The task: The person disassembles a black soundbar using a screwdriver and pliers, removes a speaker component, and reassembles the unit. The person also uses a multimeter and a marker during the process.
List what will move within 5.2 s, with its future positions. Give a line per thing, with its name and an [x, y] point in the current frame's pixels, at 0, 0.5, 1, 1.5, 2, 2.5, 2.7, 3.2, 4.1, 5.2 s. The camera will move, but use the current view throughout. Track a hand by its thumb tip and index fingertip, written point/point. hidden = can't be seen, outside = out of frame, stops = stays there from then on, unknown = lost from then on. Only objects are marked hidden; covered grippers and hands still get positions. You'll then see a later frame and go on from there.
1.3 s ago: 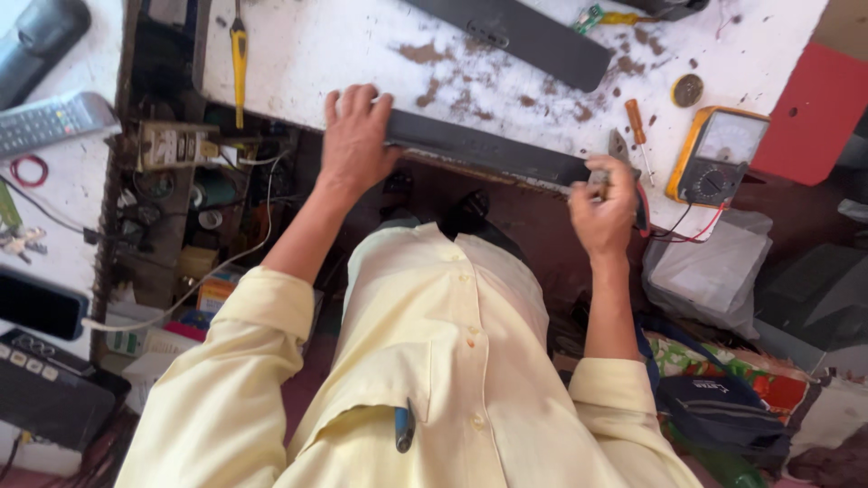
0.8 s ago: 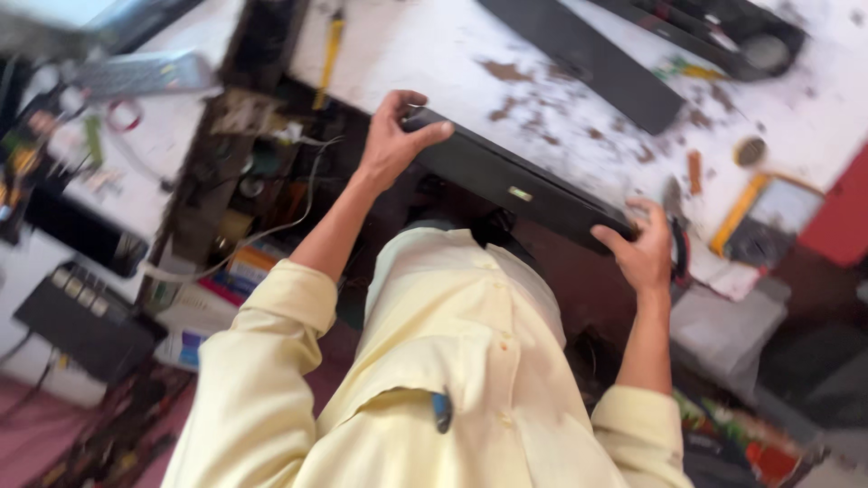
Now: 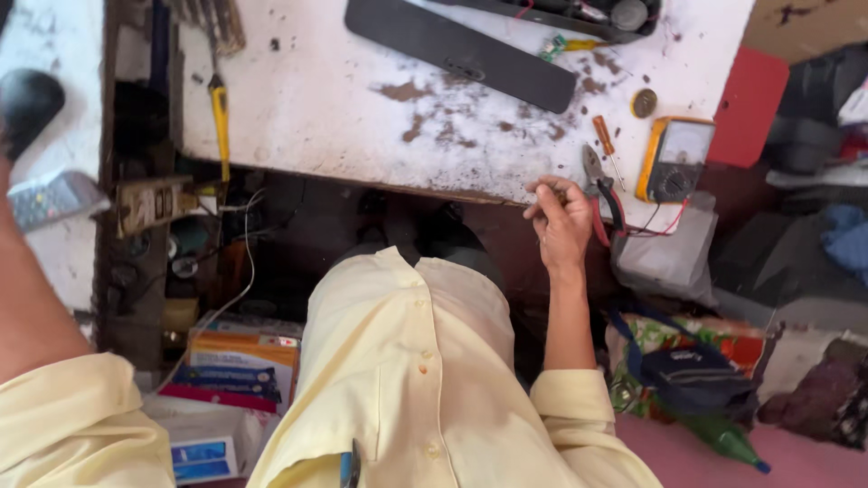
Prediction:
black soundbar with white sticker: hidden hidden hidden hidden outside outside outside [362, 123] [416, 163] hidden
small thin screwdriver: [556, 197] [531, 174] [508, 152] [505, 159] [503, 166] [508, 165] [509, 169] hidden hidden hidden
right hand: [540, 191]/[542, 184] [525, 193]/[525, 175] [507, 167]/[499, 157] [494, 173]/[488, 162] [501, 174]/[493, 160] [507, 175]/[502, 158] [508, 179]/[503, 160] [478, 170]/[515, 124] [483, 189]/[509, 153] [400, 302]/[397, 302]

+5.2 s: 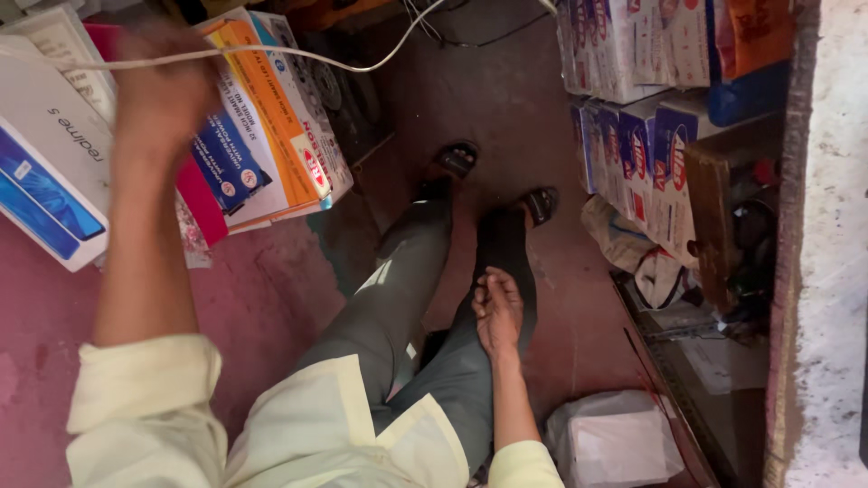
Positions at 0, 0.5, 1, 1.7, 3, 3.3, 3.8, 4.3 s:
black soundbar with white sticker: hidden [808, 232] [808, 232] [808, 232] [808, 232] [808, 232] [786, 240] hidden
red-tipped brush with black handle: hidden hidden hidden [467, 213] [728, 282] outside outside outside
right hand: [493, 280]/[488, 272] [494, 294]/[487, 290] [507, 301]/[505, 297] [549, 355]/[551, 318] [725, 310]/[686, 286] outside outside outside

